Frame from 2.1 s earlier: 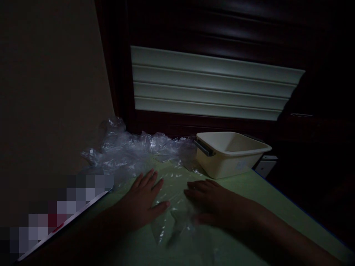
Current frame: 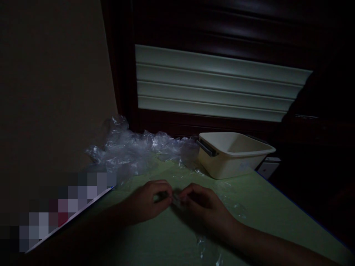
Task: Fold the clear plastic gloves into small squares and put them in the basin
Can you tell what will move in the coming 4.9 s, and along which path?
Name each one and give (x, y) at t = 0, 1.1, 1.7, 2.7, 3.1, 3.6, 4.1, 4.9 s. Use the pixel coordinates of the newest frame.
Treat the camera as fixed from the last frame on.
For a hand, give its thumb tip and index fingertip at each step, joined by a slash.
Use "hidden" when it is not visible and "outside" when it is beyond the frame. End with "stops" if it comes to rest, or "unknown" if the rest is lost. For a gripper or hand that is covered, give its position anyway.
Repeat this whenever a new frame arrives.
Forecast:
clear plastic glove: (190, 211) (189, 213) (189, 213) (190, 212) (188, 215) (189, 203) (189, 203) (191, 197)
left hand: (171, 200)/(172, 204) (172, 194)/(167, 205) (173, 197)/(172, 198) (171, 214)/(167, 215) (170, 203)/(169, 208) (171, 212)/(170, 219) (173, 209)/(180, 208) (172, 200)/(179, 204)
right hand: (179, 201)/(180, 202) (184, 194)/(185, 181) (187, 199)/(177, 195) (187, 196)/(182, 200) (190, 201)/(181, 198) (192, 259)/(180, 249) outside/(179, 261) (179, 250)/(173, 245)

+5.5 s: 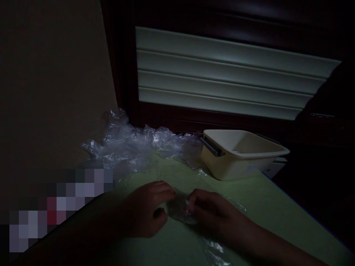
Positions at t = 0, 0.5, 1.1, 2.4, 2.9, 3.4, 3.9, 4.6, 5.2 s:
clear plastic glove: (190, 211) (190, 211) (189, 214) (189, 218) (189, 217) (189, 216) (188, 218) (191, 221) (190, 213)
left hand: (162, 211)/(178, 205) (172, 209)/(175, 211) (171, 207)/(176, 210) (177, 219)/(179, 223) (176, 230)/(173, 237) (177, 223)/(176, 228) (171, 221)/(174, 226) (176, 227)/(181, 236) (176, 235)/(181, 242)
right hand: (187, 208)/(189, 218) (193, 205)/(188, 202) (191, 255)/(187, 215) (192, 205)/(189, 214) (191, 203)/(191, 209) (197, 200)/(196, 206) (194, 209)/(192, 215) (205, 230)/(189, 225) outside/(193, 265)

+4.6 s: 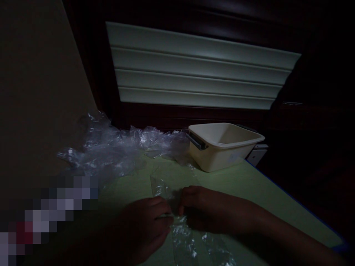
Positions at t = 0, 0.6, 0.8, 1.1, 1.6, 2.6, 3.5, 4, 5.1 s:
clear plastic glove: (180, 216) (179, 208) (178, 207) (179, 209) (183, 210) (184, 209) (181, 211) (181, 211) (176, 203)
left hand: (166, 224)/(171, 232) (166, 232)/(171, 238) (166, 234)/(171, 236) (165, 236)/(171, 235) (165, 234)/(169, 235) (165, 228)/(174, 232) (169, 224)/(168, 230) (167, 230)/(162, 238) (156, 242)/(166, 238)
right hand: (194, 222)/(178, 220) outside/(183, 258) outside (190, 254)/(195, 263) (182, 202)/(186, 200) (185, 178)/(181, 178) (180, 191)/(178, 196) (185, 192)/(184, 195) outside/(180, 255)

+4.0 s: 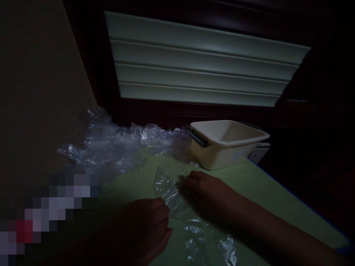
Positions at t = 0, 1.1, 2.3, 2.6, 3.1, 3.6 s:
clear plastic glove: (182, 209) (178, 201) (182, 204) stops
left hand: (168, 228)/(163, 236) (157, 240)/(167, 236) (161, 239)/(173, 232) (169, 246)/(174, 233) (171, 251)/(171, 233) (168, 242)/(171, 229)
right hand: (186, 190)/(186, 193) outside/(182, 254) (195, 195)/(186, 194) (193, 182)/(187, 183) (189, 187)/(188, 189) (184, 195)/(185, 199)

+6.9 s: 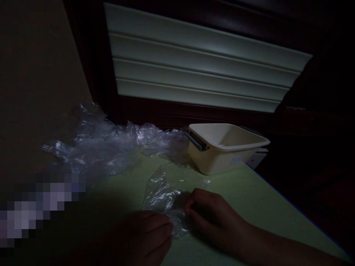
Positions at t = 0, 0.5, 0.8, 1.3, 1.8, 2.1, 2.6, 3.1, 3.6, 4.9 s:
clear plastic glove: (173, 201) (173, 201) (174, 200) (174, 198) (171, 205) (171, 207) (171, 213) (172, 216) (175, 222) (173, 223)
right hand: (190, 212)/(188, 219) (191, 228)/(189, 239) (184, 239)/(181, 240) (187, 241)/(172, 231) (197, 239)/(181, 243) (202, 219)/(186, 224) (199, 221)/(182, 222) (200, 205)/(182, 199) (201, 191)/(186, 183) (198, 179)/(192, 178)

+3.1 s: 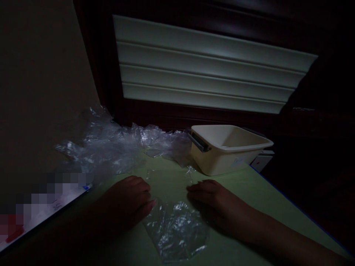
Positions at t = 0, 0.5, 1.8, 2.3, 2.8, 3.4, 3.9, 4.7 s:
clear plastic glove: (175, 214) (177, 219) (176, 221) (176, 222) (176, 224) (177, 225) (179, 226) (178, 229)
left hand: (151, 198)/(147, 207) (150, 201)/(149, 209) (151, 187)/(150, 187) (150, 185)/(151, 187) unknown
right hand: (203, 205)/(184, 198) (203, 191)/(188, 182) (200, 179)/(194, 178) (193, 185)/(191, 182) (193, 185)/(193, 188) (195, 186)/(192, 189) (196, 190)/(185, 189) (166, 201)/(152, 195)

